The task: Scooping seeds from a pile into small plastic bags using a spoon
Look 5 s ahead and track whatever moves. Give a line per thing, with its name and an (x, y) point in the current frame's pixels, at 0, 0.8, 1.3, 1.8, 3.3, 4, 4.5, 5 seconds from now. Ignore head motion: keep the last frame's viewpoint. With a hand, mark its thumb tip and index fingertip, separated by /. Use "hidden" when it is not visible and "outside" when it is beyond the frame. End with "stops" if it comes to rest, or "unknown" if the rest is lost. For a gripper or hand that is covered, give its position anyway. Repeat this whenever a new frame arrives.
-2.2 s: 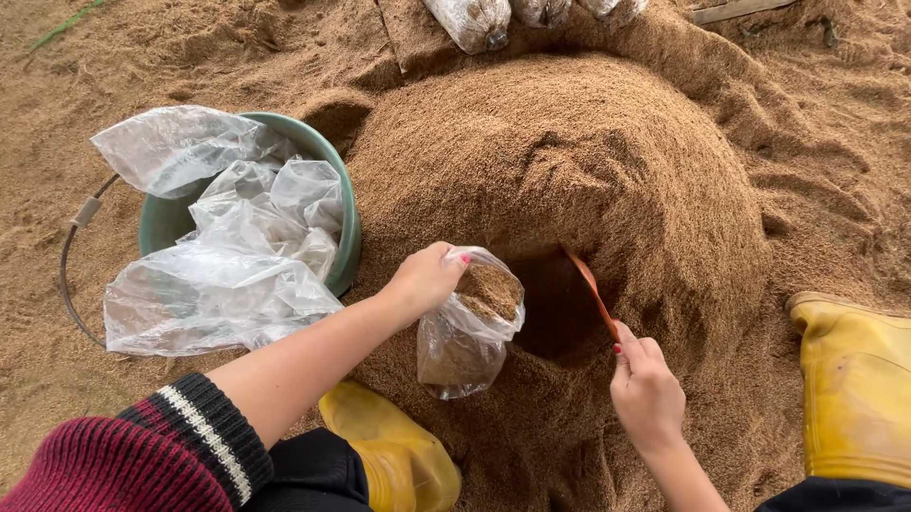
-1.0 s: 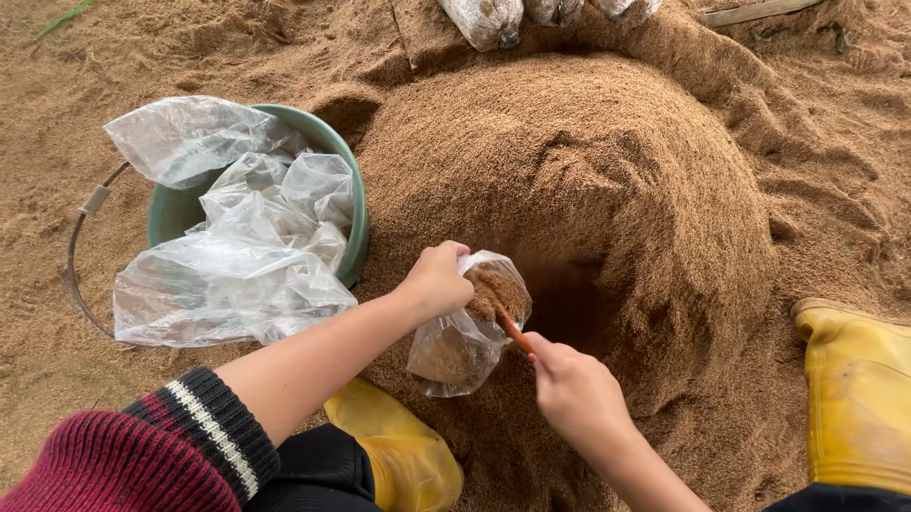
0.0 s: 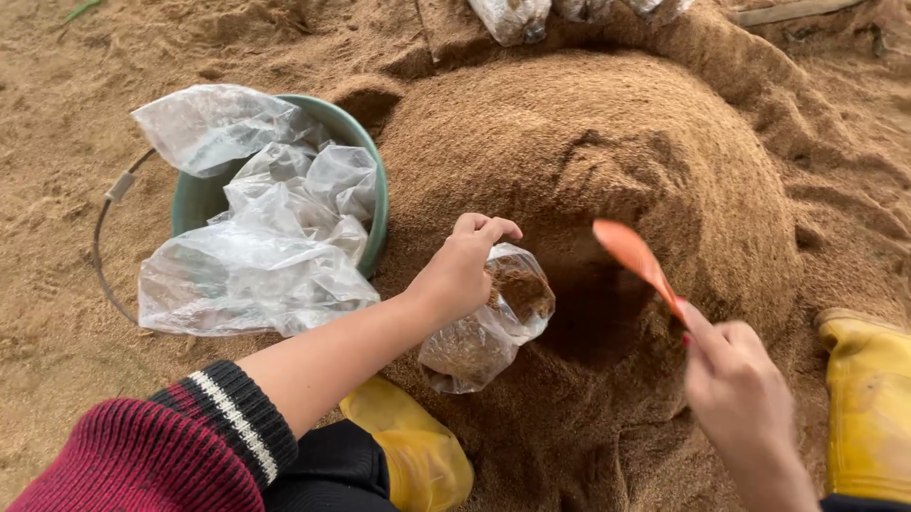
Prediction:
orange plastic spoon: (652, 273) (594, 333) (589, 295) (629, 284) (584, 325) (535, 299) (631, 289) (592, 297)
clear plastic bag of seeds: (487, 321) (496, 318) (486, 320) (489, 318) (503, 316) (502, 312) (486, 304) (488, 299)
left hand: (471, 276)/(512, 235) (485, 277)/(502, 281) (468, 288)/(509, 259) (469, 287)/(503, 249) (504, 315)/(462, 242) (498, 289)/(475, 225) (477, 259)/(467, 234) (482, 242)/(478, 262)
right hand: (687, 346)/(672, 318) (624, 360)/(611, 344) (626, 340)/(607, 325) (650, 336)/(642, 310) (605, 354)/(599, 338) (586, 362)/(572, 324) (651, 332)/(644, 313) (617, 339)/(603, 320)

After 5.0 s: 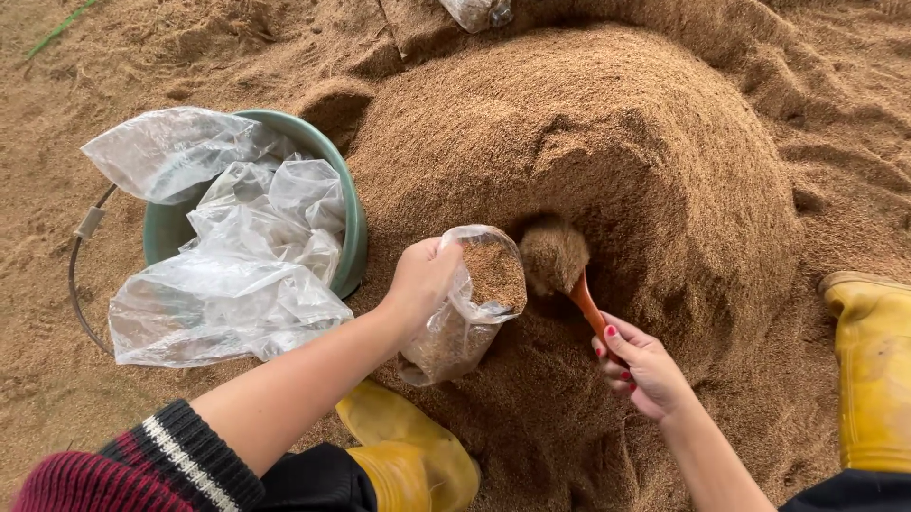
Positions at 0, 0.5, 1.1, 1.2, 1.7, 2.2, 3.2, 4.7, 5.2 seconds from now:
orange plastic spoon: (576, 289) (558, 257) (572, 300) (576, 295) (520, 267) (560, 309) (481, 297) (572, 286) (593, 291)
left hand: (455, 247)/(451, 268) (457, 237)/(463, 259) (446, 281)/(483, 249) (437, 283)/(476, 256) (437, 285)/(458, 217) (437, 288)/(458, 220) (430, 291)/(455, 225) (514, 292)/(504, 284) (454, 262)/(469, 246)
right hand: (605, 330)/(590, 311) (597, 329)/(586, 299) (596, 339)/(582, 324) (601, 332)/(585, 316) (565, 340)/(551, 299) (587, 347)/(574, 332) (514, 328)/(507, 297) (620, 323)/(605, 296) (627, 317)/(615, 292)

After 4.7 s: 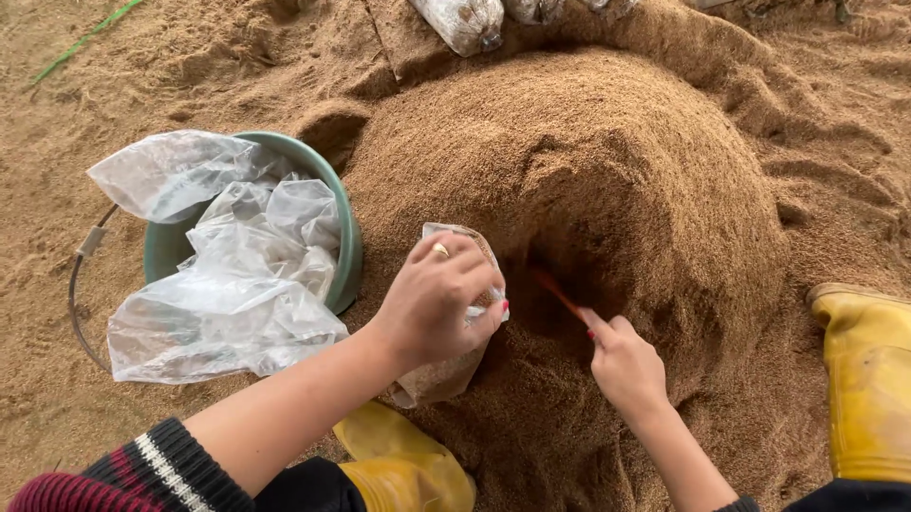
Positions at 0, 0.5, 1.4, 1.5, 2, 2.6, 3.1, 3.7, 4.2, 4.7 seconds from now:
orange plastic spoon: (561, 294) (582, 300) (539, 264) (576, 252) (559, 308) (547, 263) (557, 319) (545, 301) (615, 251) (564, 310)
clear plastic bag of seeds: (453, 324) (448, 314) (461, 316) (462, 315) (466, 317) (472, 314) (465, 318) (480, 325) (470, 319) (465, 317)
left hand: (501, 300)/(491, 292) (444, 272)/(458, 256) (449, 291)/(473, 249) (448, 295)/(454, 235) (440, 302)/(445, 244) (466, 304)/(465, 239) (454, 307)/(464, 246) (478, 326)/(479, 250) (462, 278)/(469, 246) (447, 279)/(447, 248)
right hand: (608, 330)/(593, 304) (615, 325)/(604, 300) (595, 346)/(577, 307) (613, 322)/(599, 294) (589, 343)/(573, 328) (592, 338)/(578, 302) (585, 347)/(573, 333) (587, 362)/(576, 332) (647, 321)/(638, 296) (592, 344)/(581, 331)

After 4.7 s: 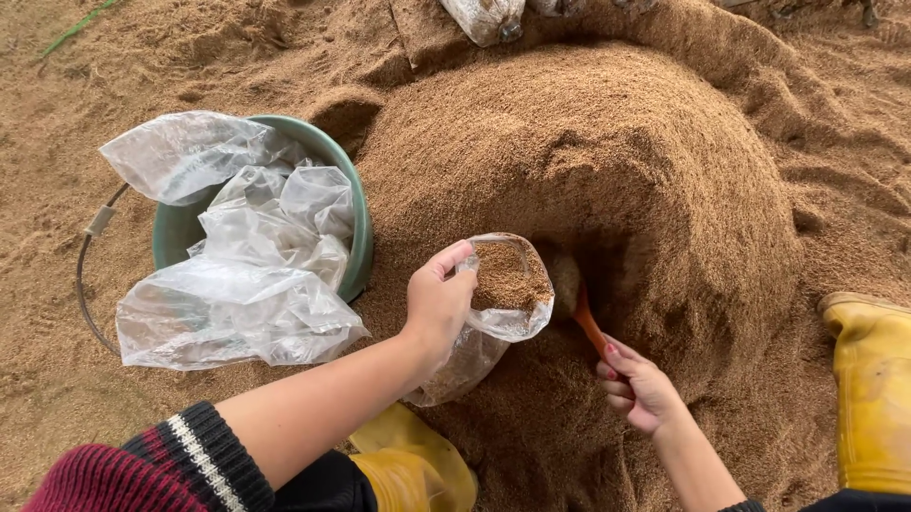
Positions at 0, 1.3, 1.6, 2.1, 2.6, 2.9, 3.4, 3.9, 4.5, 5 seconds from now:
orange plastic spoon: (582, 311) (593, 329) (606, 308) (563, 315) (558, 326) (693, 285) (632, 308) (620, 294) (566, 312) (612, 325)
clear plastic bag of seeds: (487, 316) (488, 318) (490, 321) (494, 325) (485, 324) (483, 321) (500, 327) (493, 338) (489, 335) (484, 328)
left hand: (471, 276)/(470, 245) (485, 273)/(477, 252) (482, 273)/(482, 291) (488, 262)/(494, 268) (478, 252)/(487, 258) (480, 258)/(480, 261) (483, 252)/(493, 270) (482, 254)/(489, 269) (482, 255)/(486, 273) (459, 245)/(469, 261)
right hand: (610, 347)/(598, 333) (618, 352)/(609, 333) (630, 340)/(614, 325) (605, 375)/(587, 340) (633, 392)/(605, 344) (677, 328)/(669, 302) (629, 335)/(619, 328) (647, 332)/(626, 314) (619, 379)/(606, 342) (631, 353)/(621, 332)

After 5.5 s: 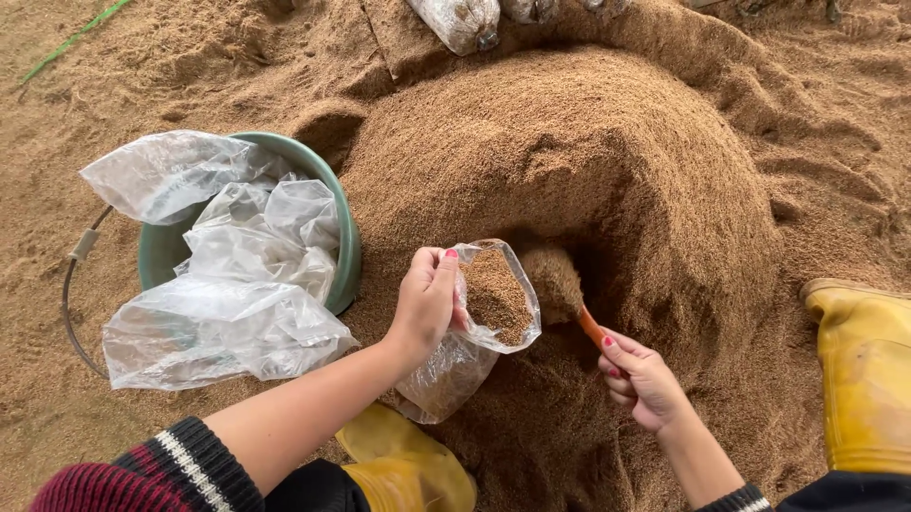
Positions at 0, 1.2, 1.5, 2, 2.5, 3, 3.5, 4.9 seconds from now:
orange plastic spoon: (581, 313) (475, 374) (508, 386) outside stops
clear plastic bag of seeds: (471, 330) (468, 362) (467, 359) (474, 361) (471, 360) (477, 364) (480, 356) (489, 334)
left hand: (448, 253)/(454, 268) (475, 281)/(474, 298) (470, 280)/(470, 297) (475, 286)/(474, 302) (456, 290)/(456, 296) (456, 305)/(446, 313) (480, 303)/(478, 299) (429, 283)/(451, 295)
right hand: (609, 340)/(591, 326) (556, 388)/(540, 361) (648, 391)/(614, 362) (566, 344)/(566, 337) (550, 333)/(552, 365) (573, 342)/(570, 369) (530, 312)/(523, 293) (552, 327)/(543, 330)

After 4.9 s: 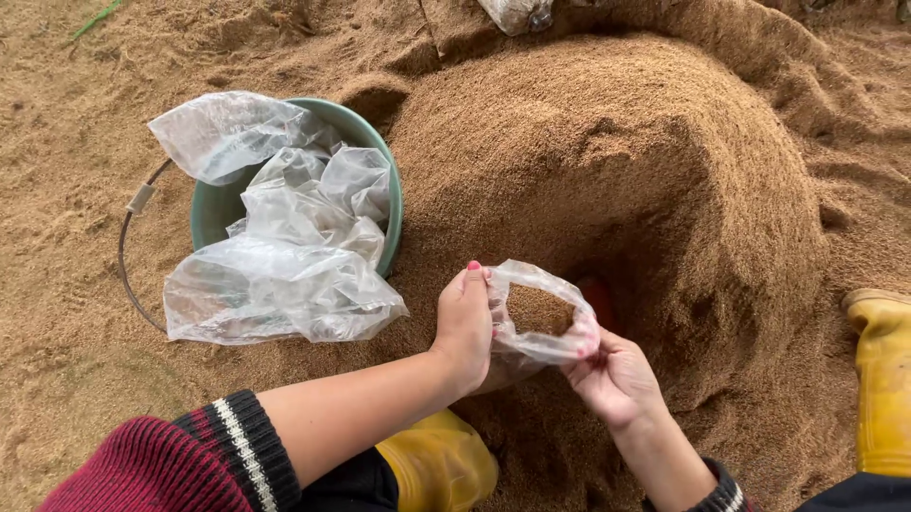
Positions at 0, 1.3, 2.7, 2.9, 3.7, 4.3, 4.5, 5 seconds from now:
orange plastic spoon: (599, 306) (598, 303) (597, 338) (616, 330) (616, 329) (575, 311) (603, 292) (596, 337)
left hand: (475, 266)/(496, 279) (645, 472)/(721, 422) unknown
right hand: (595, 320)/(585, 322) (595, 324)/(605, 335) (618, 381)/(632, 366) (643, 374)/(641, 361) (636, 342)/(625, 362) (605, 364)/(592, 341) (649, 349)/(639, 324) (616, 351)/(601, 351)

